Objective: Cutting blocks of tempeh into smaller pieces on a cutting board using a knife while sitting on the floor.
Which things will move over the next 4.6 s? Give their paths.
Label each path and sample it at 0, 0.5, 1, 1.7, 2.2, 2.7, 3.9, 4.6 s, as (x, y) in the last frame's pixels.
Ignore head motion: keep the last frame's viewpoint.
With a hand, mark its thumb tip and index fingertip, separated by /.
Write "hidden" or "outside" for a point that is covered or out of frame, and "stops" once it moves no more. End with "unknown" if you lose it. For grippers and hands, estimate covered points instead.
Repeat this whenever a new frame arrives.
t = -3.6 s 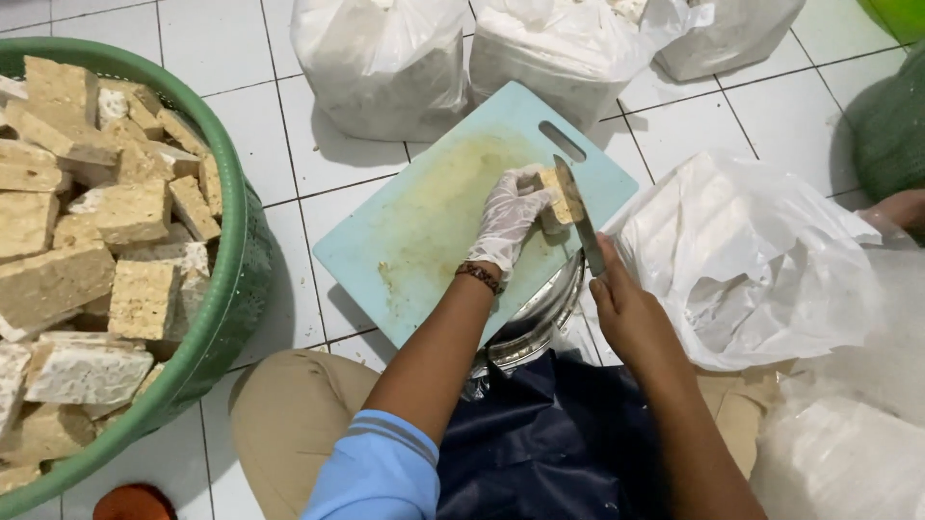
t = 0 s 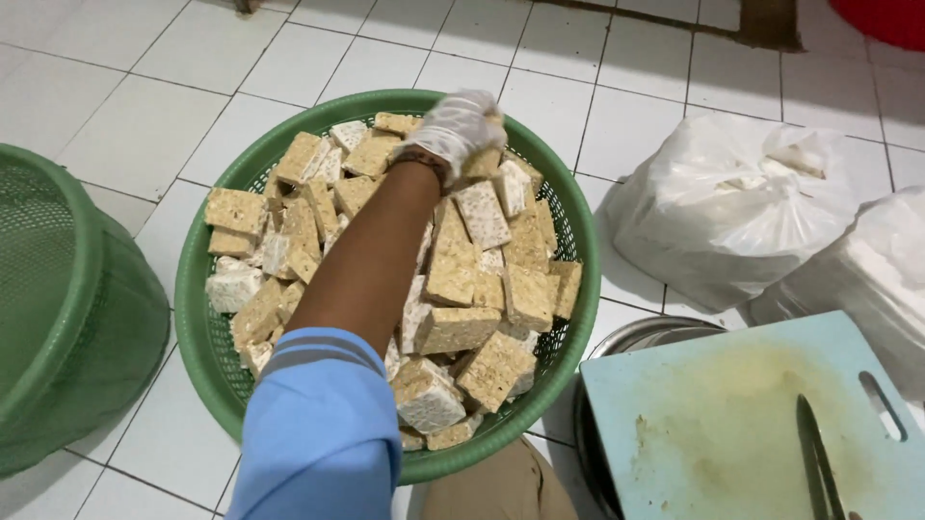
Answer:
kitchen knife with cream handle: hidden hidden (815, 462) (796, 443) (796, 440) (804, 444) (801, 440) (801, 433)
left hand: (493, 145)/(501, 129) (547, 188)/(546, 152) (438, 192)/(429, 176) (460, 319)/(494, 219) (523, 304)/(535, 219) (545, 297)/(555, 289) (483, 285)/(491, 225) (341, 176)/(353, 127)

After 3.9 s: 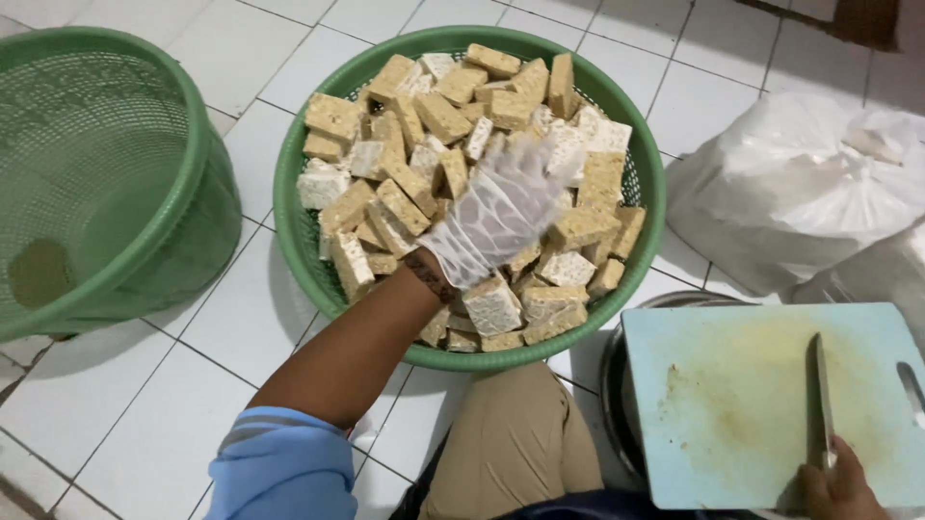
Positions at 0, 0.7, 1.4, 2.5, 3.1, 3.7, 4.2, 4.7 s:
left hand: (556, 208)/(575, 150) (442, 86)/(459, 42) (446, 148)/(432, 93) (416, 284)/(427, 290) (300, 206)/(294, 229) (374, 266)/(342, 206) (441, 162)/(435, 92) (476, 100)/(496, 79)
right hand: (805, 464)/(830, 438) (808, 458)/(827, 430) (807, 461)/(840, 439) (815, 439)/(812, 443) (814, 455)/(829, 429) (812, 447)/(822, 425) (813, 450)/(825, 430) (807, 452)/(829, 433)

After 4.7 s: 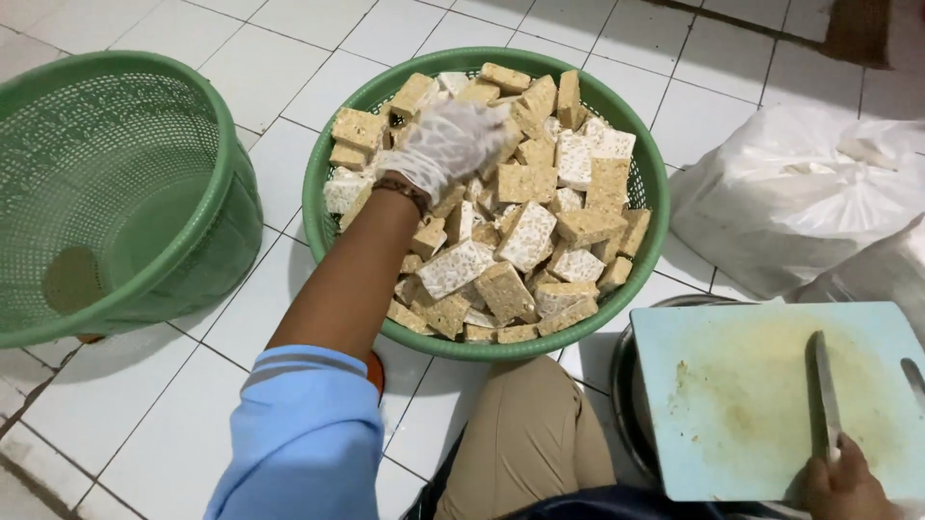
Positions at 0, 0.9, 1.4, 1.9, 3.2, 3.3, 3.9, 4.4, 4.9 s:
kitchen knife with cream handle: (830, 407) (809, 387) (809, 387) (807, 432) outside outside outside outside outside
green basket full of tempeh pieces: (486, 204) (497, 165) (541, 19) stops
empty green perforated basket: (108, 195) (108, 195) (108, 195) (52, 254) (399, 174) stops
long white tempeh block: hidden hidden hidden hidden outside outside outside outside (810, 353)
clear plastic tempeh wrapper: hidden hidden hidden hidden hidden outside outside outside (810, 353)
light blue cutting board: (783, 402) (783, 402) (783, 402) (783, 402) (783, 402) (783, 402) (783, 402) (783, 402) (749, 390)
left hand: (492, 119)/(509, 100) (434, 242)/(426, 206) (350, 110)/(294, 60) (180, 247)/(155, 257) outside outside outside outside (779, 406)/(754, 359)
right hand: (818, 453)/(839, 436) (534, 279)/(529, 242) (749, 240)/(777, 197) (818, 444)/(828, 428) outside outside outside outside outside

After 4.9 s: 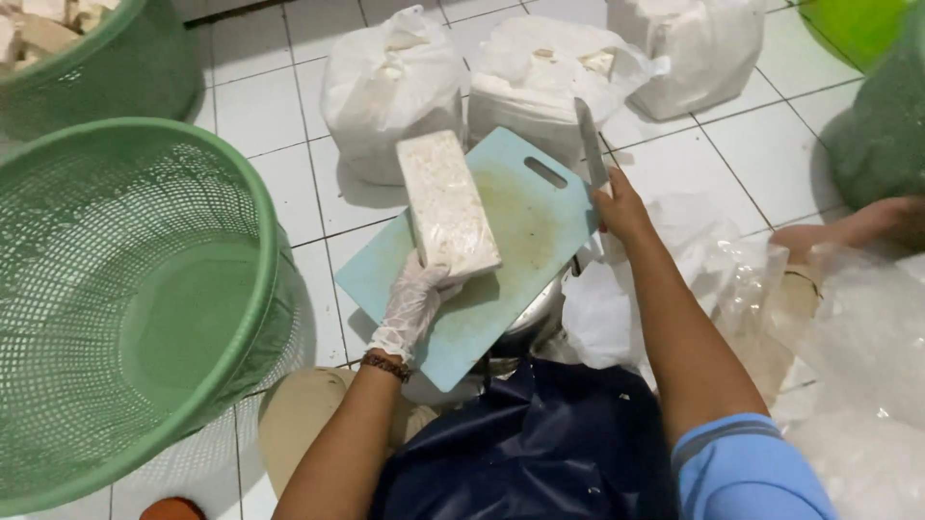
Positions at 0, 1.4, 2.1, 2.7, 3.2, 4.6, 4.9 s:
kitchen knife with cream handle: (594, 162) (581, 268) (534, 291) (523, 274) (528, 275) (511, 294) (523, 226)
long white tempeh block: (448, 205) (460, 254) (451, 271) (453, 279) (455, 281) (439, 295) (440, 292)
clear plastic tempeh wrapper: (448, 205) (460, 254) (456, 268) (459, 276) (460, 278) (485, 286) (490, 283)
left hand: (452, 260)/(434, 237) (446, 239)/(458, 235) (496, 301)/(452, 224) (492, 317)/(477, 250) (490, 324)/(483, 259) (483, 240)/(490, 252) (482, 244)/(490, 254)
right hand: (595, 191)/(598, 168) (594, 314)/(603, 274) (584, 341)/(572, 308) (572, 311)/(548, 282) (571, 317)/(549, 289) (520, 310)/(522, 311) (519, 262)/(537, 235)

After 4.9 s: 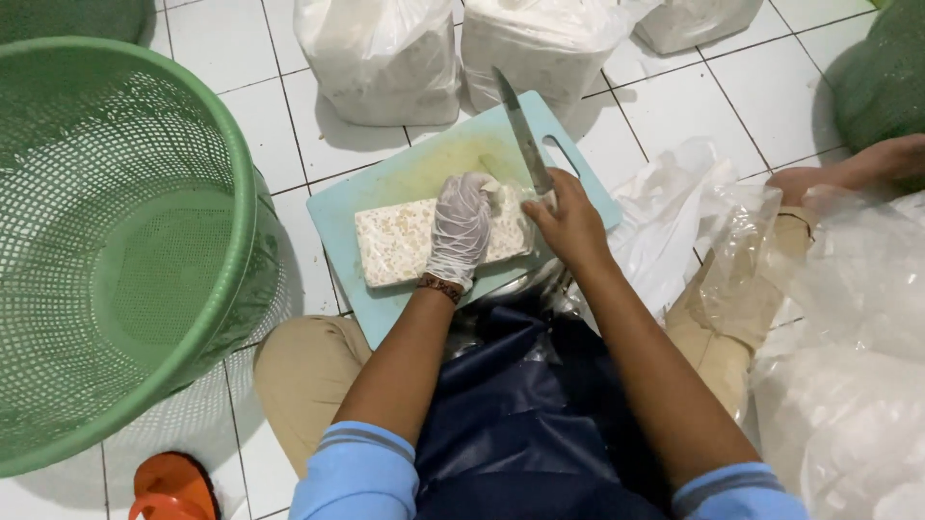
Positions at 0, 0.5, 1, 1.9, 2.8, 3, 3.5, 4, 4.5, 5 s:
kitchen knife with cream handle: (533, 159) (568, 195) (572, 243) (552, 228) (529, 242) (513, 273) (493, 222) (490, 241) stops
clear plastic tempeh wrapper: (491, 225) (495, 243) (503, 260) (491, 261) (472, 276) (472, 276) (467, 280) (462, 278) (468, 285) (465, 286)
left hand: (483, 184)/(491, 195) (495, 188)/(486, 193) (516, 258)/(506, 257) (468, 241)/(480, 244) (473, 291)/(436, 253) (470, 264)/(451, 252) (442, 264)/(434, 268) (418, 232)/(429, 230) (452, 296)/(406, 235) (479, 337)/(443, 265)
right hand: (523, 204)/(540, 175) (551, 238)/(567, 213) (579, 281)/(571, 258) (546, 267)/(550, 236) (547, 271)/(550, 239) (548, 308)/(548, 276) (514, 254)/(517, 228) (456, 218)/(466, 208) (486, 232)/(493, 212) (506, 290)/(497, 272)

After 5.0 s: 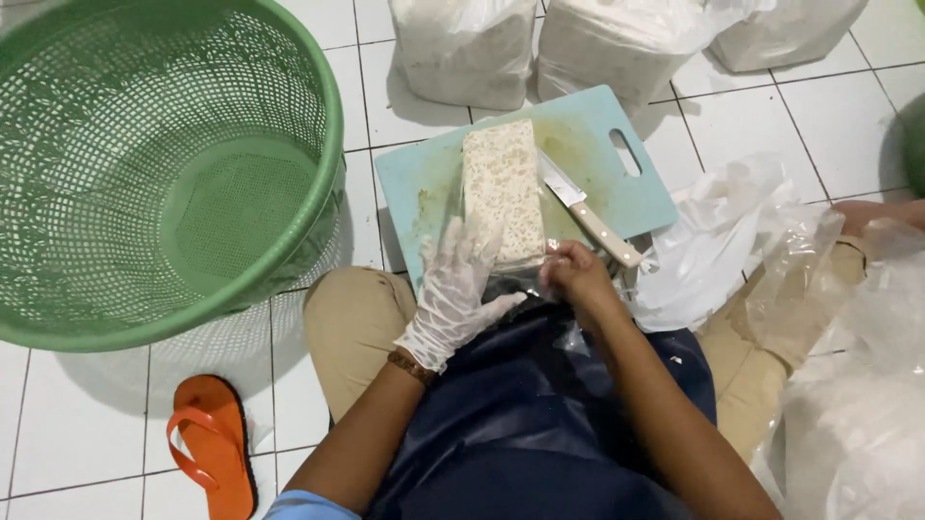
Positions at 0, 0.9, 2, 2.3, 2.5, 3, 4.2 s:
kitchen knife with cream handle: (572, 199) (572, 199) (669, 227) (703, 223) (721, 246) (594, 134) (504, 134)
long white tempeh block: (502, 195) (469, 231) (555, 212) (567, 166) (542, 189) stops
clear plastic tempeh wrapper: (515, 257) (575, 195) (868, 246) stops
left hand: (524, 303)/(502, 229) (431, 249)/(398, 210) (470, 228)/(499, 177) (502, 178)/(540, 160) (498, 257)/(499, 209) (505, 246)/(481, 157) (500, 241)/(465, 157)
right hand: (552, 268)/(546, 250) (601, 135)/(600, 137) (725, 288)/(716, 249) (792, 298)/(767, 274) (808, 345)/(791, 305) (600, 268)/(605, 225) (551, 274)/(555, 225)

